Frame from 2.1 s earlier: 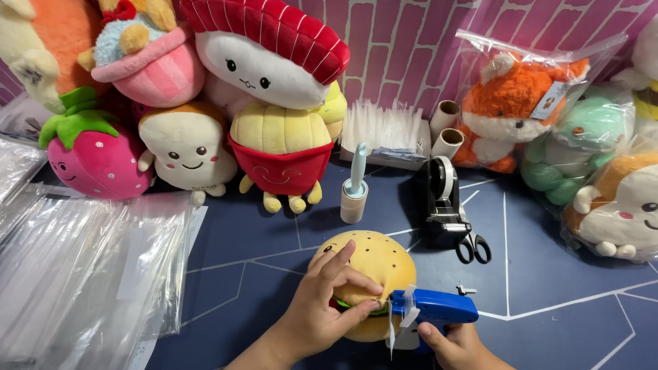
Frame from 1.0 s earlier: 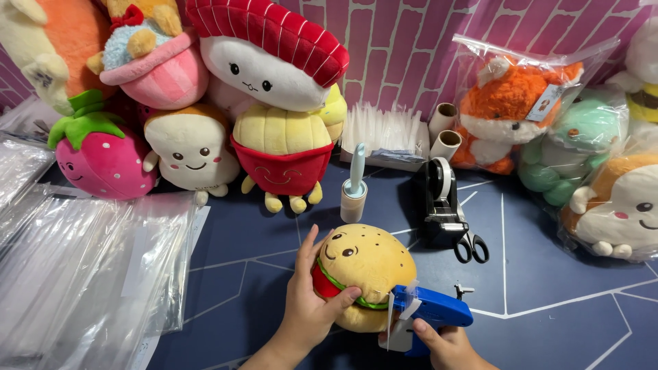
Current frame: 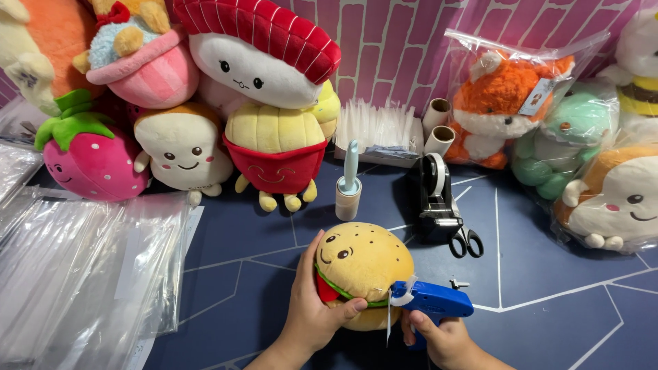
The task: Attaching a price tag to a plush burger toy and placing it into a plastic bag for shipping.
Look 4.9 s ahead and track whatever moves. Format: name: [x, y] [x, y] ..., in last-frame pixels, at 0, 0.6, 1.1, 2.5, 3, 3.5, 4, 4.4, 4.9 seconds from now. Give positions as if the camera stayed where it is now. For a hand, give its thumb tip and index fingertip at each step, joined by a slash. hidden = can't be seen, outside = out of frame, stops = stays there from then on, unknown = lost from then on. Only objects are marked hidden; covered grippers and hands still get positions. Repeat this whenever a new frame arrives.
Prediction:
plush burger toy: [363, 272] [360, 268] [355, 262] [358, 258] [358, 263] [346, 267] [304, 248] [304, 240] [307, 239]
blue tagging gun: [432, 302] [437, 289] [437, 286] [480, 292] [465, 288] [456, 300] [476, 306] stops
lint roller with light blue handle: [349, 186] [349, 186] [349, 186] [349, 186] [349, 186] [349, 186] [350, 185] [382, 170] [408, 150]
left hand: [367, 301]/[320, 233] [349, 301]/[322, 222] [349, 290]/[321, 225] [367, 306]/[316, 227] [350, 312]/[307, 224] [335, 313]/[311, 229] [295, 288]/[272, 221] [298, 285]/[268, 211] [305, 286]/[274, 208]
right hand: [412, 310]/[401, 312] [418, 296]/[419, 323] [421, 286]/[409, 273] [463, 279]/[474, 254] [455, 281]/[453, 270] [440, 276]/[438, 276] [353, 177]/[364, 140] [377, 154]/[394, 152] [405, 136]/[423, 132]

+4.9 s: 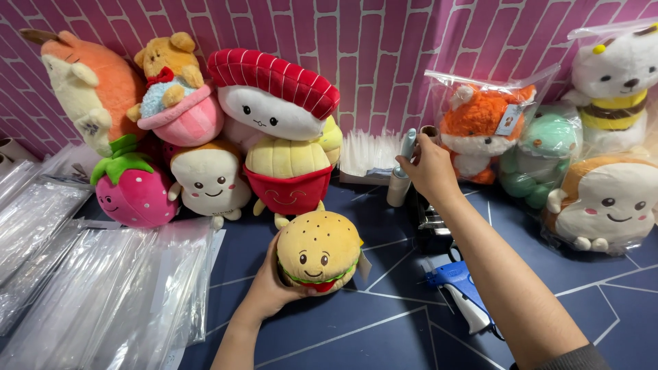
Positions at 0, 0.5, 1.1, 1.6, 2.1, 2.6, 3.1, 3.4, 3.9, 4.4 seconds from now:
blue tagging gun: [456, 283] [456, 283] [456, 283] [456, 283] [462, 286] [405, 282] [399, 223] stops
black tape dispenser: [430, 224] [430, 224] [440, 215] [439, 208] stops
left hand: [318, 291]/[288, 227] [317, 291]/[287, 226] [317, 291]/[287, 227] [317, 292]/[286, 228] [316, 292]/[285, 229] [309, 297]/[285, 231] [311, 296]/[287, 231] [323, 295]/[295, 230] [326, 280]/[284, 231] [323, 276]/[271, 228]
right hand: [398, 160]/[413, 156] [460, 236]/[451, 221] [441, 243]/[445, 227] [444, 239]/[449, 222] [490, 302]/[473, 281] [418, 330]/[413, 299] [408, 256]/[408, 239] [408, 283]/[408, 271] [402, 301]/[400, 301] [371, 311]/[366, 304]

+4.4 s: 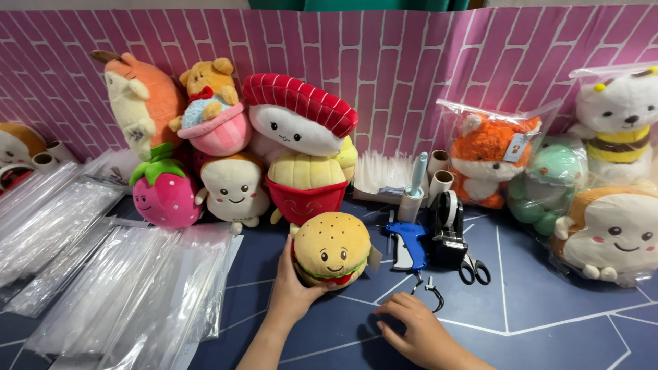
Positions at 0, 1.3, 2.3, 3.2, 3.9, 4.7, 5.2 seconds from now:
clear plastic zip bag: hidden hidden hidden [176, 281] [157, 285] [157, 255] [305, 308]
left hand: [334, 284]/[289, 235] [188, 288]/[174, 285] [143, 293]/[119, 275] [176, 295]/[171, 293] [106, 274]/[114, 274] [113, 312]/[101, 309] [256, 316]/[260, 313]
right hand: [379, 322]/[374, 315] [437, 302]/[433, 308] [435, 303]/[431, 307] [434, 304]/[430, 309] [434, 303]/[430, 308] [434, 303]/[430, 307] [429, 316]/[423, 308]

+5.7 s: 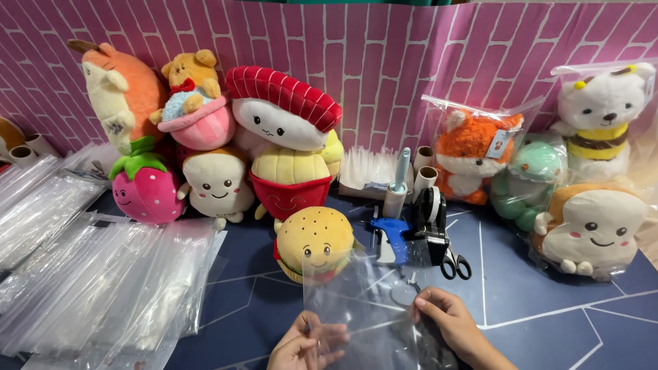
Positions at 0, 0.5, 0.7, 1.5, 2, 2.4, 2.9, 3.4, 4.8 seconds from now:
clear plastic zip bag: [365, 313] [381, 313] [384, 315] [387, 317] [375, 322] [378, 325] [344, 348] [332, 339] [329, 329]
left hand: [316, 344]/[316, 328] [328, 337]/[318, 311] [344, 338]/[323, 309] [318, 332]/[307, 304] [326, 333]/[294, 295] [254, 317]/[300, 358] [337, 315]/[341, 290] [305, 314]/[297, 318] [268, 278]/[267, 284]
right hand: [416, 298]/[416, 315] [415, 298]/[412, 310] [414, 298]/[412, 308] [427, 289]/[416, 295] [424, 304]/[409, 307] [443, 285]/[426, 289] [368, 312]/[357, 329] [351, 330]/[343, 298] [373, 271]/[373, 275]

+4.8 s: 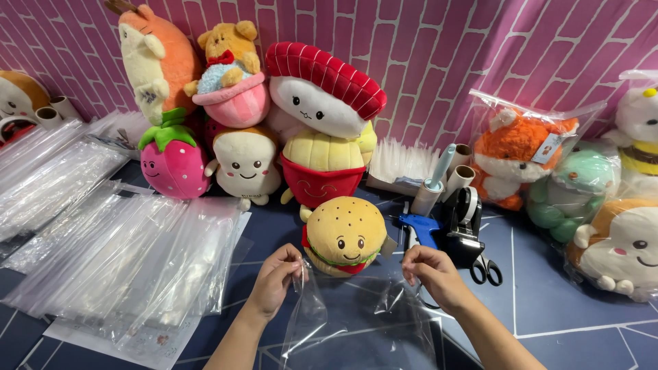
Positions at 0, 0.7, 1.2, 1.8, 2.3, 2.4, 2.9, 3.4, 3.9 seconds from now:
plush burger toy: [344, 235] [344, 235] [344, 235] [347, 237] [360, 248] stops
clear plastic zip bag: [358, 321] [362, 306] [363, 306] [349, 306] [357, 311] [358, 312] [354, 308] stops
left hand: [297, 262]/[297, 269] [310, 238]/[306, 239] [307, 251]/[311, 233] [315, 261]/[312, 234] [323, 257]/[331, 239] [318, 255]/[326, 240] [318, 252]/[319, 238] [313, 256]/[311, 259] [310, 245]/[317, 244]
right hand: [406, 266]/[406, 270] [391, 233]/[388, 236] [391, 237]/[388, 240] [386, 244]/[384, 243] [389, 243]/[391, 241] [390, 243]/[391, 239] [397, 258]/[390, 247] [394, 251]/[392, 253] [394, 251]/[392, 251]

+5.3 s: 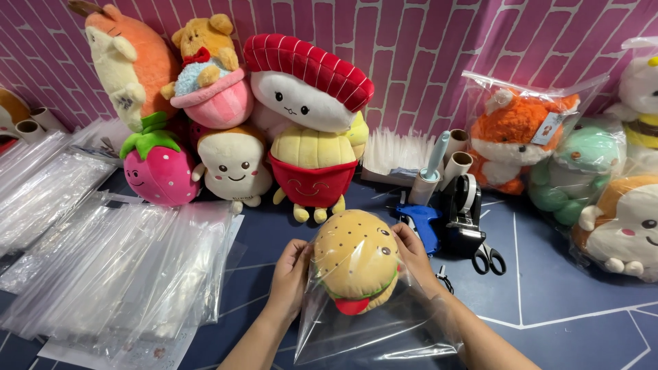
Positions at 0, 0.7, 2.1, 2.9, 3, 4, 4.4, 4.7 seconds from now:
plush burger toy: [356, 260] [365, 303] [357, 315] [357, 325] [352, 322] [363, 296] [365, 297] [365, 305]
clear plastic zip bag: [370, 300] [367, 298] [357, 300] [356, 306] [347, 296] [366, 264] stops
left hand: [310, 243]/[313, 256] [307, 254]/[308, 260] [309, 263]/[316, 284] [331, 261]/[325, 267] [317, 254]/[315, 260] [331, 289]/[333, 236] [344, 283]/[338, 256] [341, 287]/[336, 258]
right hand: [389, 232]/[388, 240] [388, 232]/[386, 242] [404, 249]/[402, 257] [381, 262]/[385, 262] [395, 261]/[386, 257] [402, 295]/[414, 242] [395, 288]/[415, 244] [399, 291]/[418, 245]

